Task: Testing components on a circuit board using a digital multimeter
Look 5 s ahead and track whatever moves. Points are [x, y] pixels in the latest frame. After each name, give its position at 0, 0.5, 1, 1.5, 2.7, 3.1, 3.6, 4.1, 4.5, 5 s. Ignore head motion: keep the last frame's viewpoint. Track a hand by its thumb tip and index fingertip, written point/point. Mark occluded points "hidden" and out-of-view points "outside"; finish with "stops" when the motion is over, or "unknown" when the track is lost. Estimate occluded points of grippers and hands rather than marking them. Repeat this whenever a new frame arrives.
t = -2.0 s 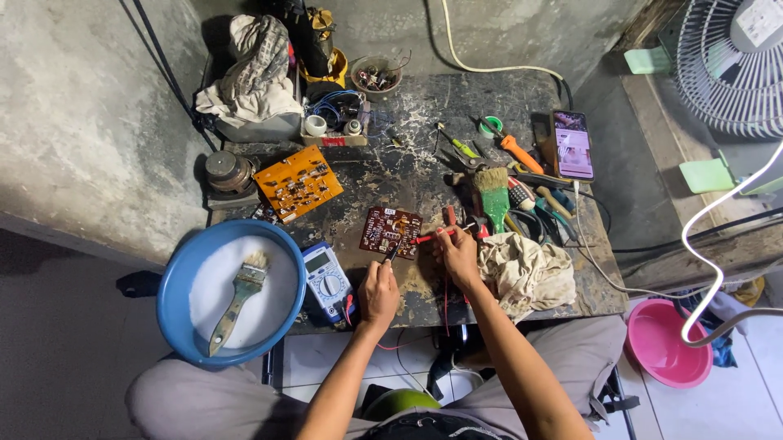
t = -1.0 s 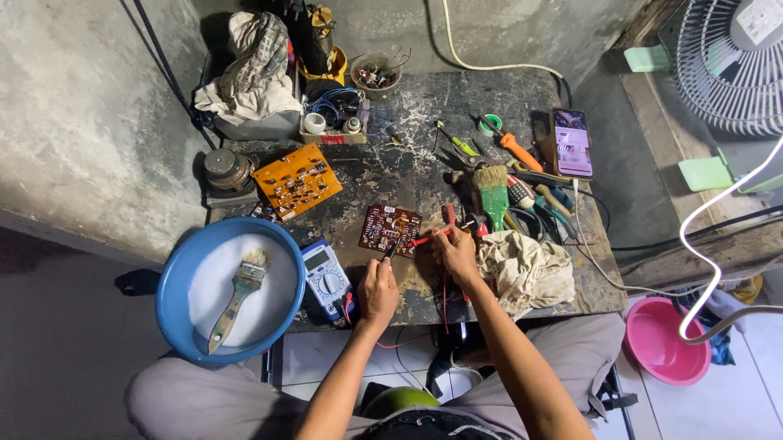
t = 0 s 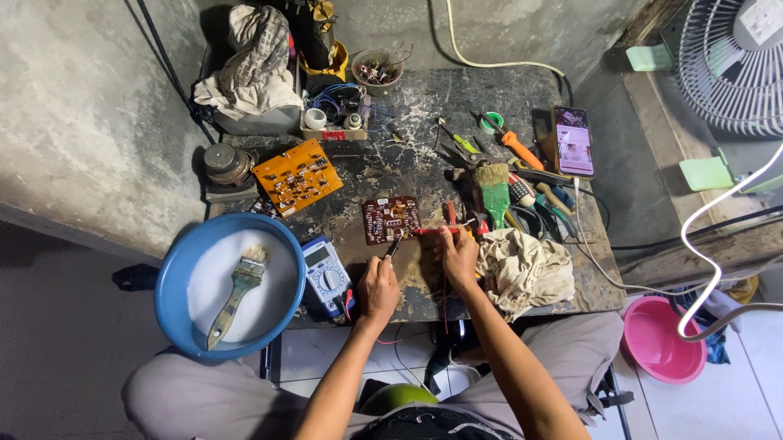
red multimeter probe: [437, 230] [434, 232] [436, 233] [435, 232] [422, 244] [424, 239] [422, 246] stops
right hand: [444, 227]/[442, 232] [438, 227]/[436, 234] [440, 228]/[437, 236] [442, 227]/[439, 235] [424, 243]/[423, 237] [424, 241]/[428, 243] [425, 251]/[428, 251] [424, 251]/[427, 249] [424, 258]/[427, 255] [427, 256]/[432, 255]

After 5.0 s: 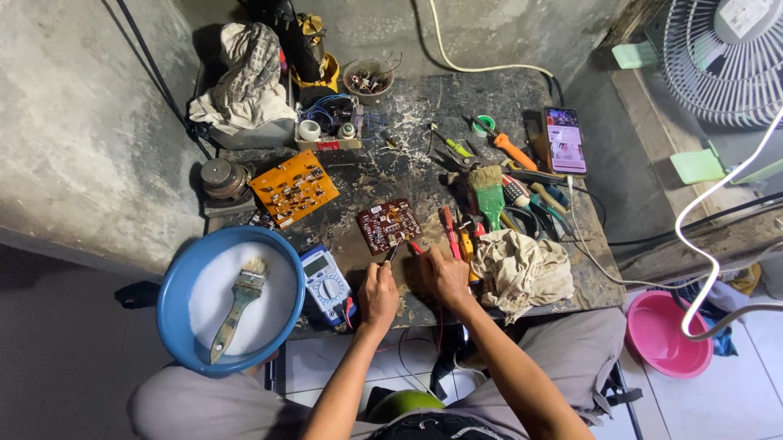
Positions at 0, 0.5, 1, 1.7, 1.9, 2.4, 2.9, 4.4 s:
red multimeter probe: [421, 252] [425, 248] [422, 252] [423, 250] [425, 249] [422, 249] [419, 255] [411, 235]
right hand: [425, 261]/[430, 260] [430, 258]/[433, 258] [426, 261]/[430, 259] [426, 261]/[431, 258] [428, 260]/[433, 259] [426, 262]/[431, 258] [422, 264]/[429, 260] [413, 244]/[418, 238]

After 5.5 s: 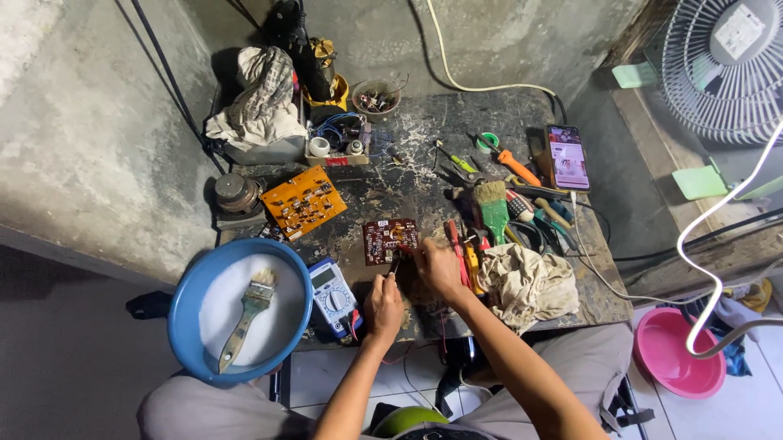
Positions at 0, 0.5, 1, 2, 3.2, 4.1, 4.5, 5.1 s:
red multimeter probe: [412, 253] [410, 251] [417, 247] [412, 243] [409, 247] [406, 236] [406, 236] [413, 242]

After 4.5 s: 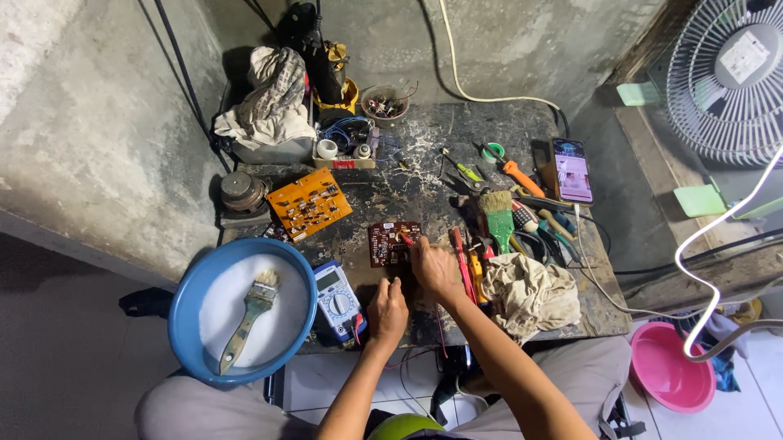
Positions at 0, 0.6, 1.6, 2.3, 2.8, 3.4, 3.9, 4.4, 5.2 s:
red multimeter probe: [412, 243] [419, 249] [426, 263] stops
black multimeter probe: [396, 274] [398, 276] [391, 267] [368, 264] [376, 267] [372, 270] stops
left hand: [399, 290]/[398, 277] [398, 289]/[400, 280] [395, 281]/[398, 274] [372, 273]/[372, 266] [373, 278]/[375, 272] stops
right hand: [419, 257]/[420, 251] [420, 259]/[426, 255] [427, 273]/[436, 274] [429, 278]/[436, 272] stops

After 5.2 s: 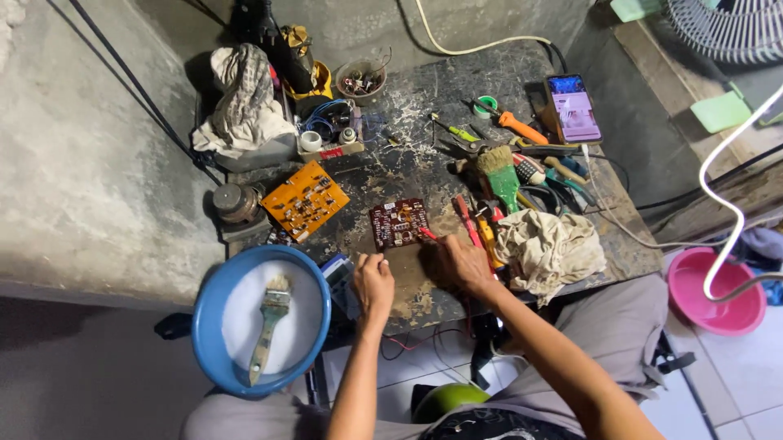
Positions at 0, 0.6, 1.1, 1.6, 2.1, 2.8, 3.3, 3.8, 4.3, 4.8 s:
dark red circuit board: [400, 224] [400, 224] [399, 222] [397, 225] [401, 240] [400, 238] [400, 238] [395, 235] stops
red multimeter probe: [432, 236] [429, 236] [429, 236] [414, 235] [431, 246] [419, 244] [416, 246] [407, 236] [407, 232] [414, 228]
left hand: [382, 261]/[383, 257] [383, 261]/[383, 252] [383, 260]/[383, 254] [379, 248]/[378, 243] [379, 250]/[380, 249] [375, 251]/[377, 253] [373, 252]/[373, 254] [374, 248]/[375, 243] stops
right hand: [443, 252]/[448, 247] [436, 249]/[445, 246] [435, 251]/[438, 241] [426, 245]/[424, 240] [436, 249]/[434, 247] [423, 255]/[426, 249] [418, 253]/[424, 250] [407, 243]/[417, 243] [409, 242]/[419, 241] [417, 235]/[429, 235]

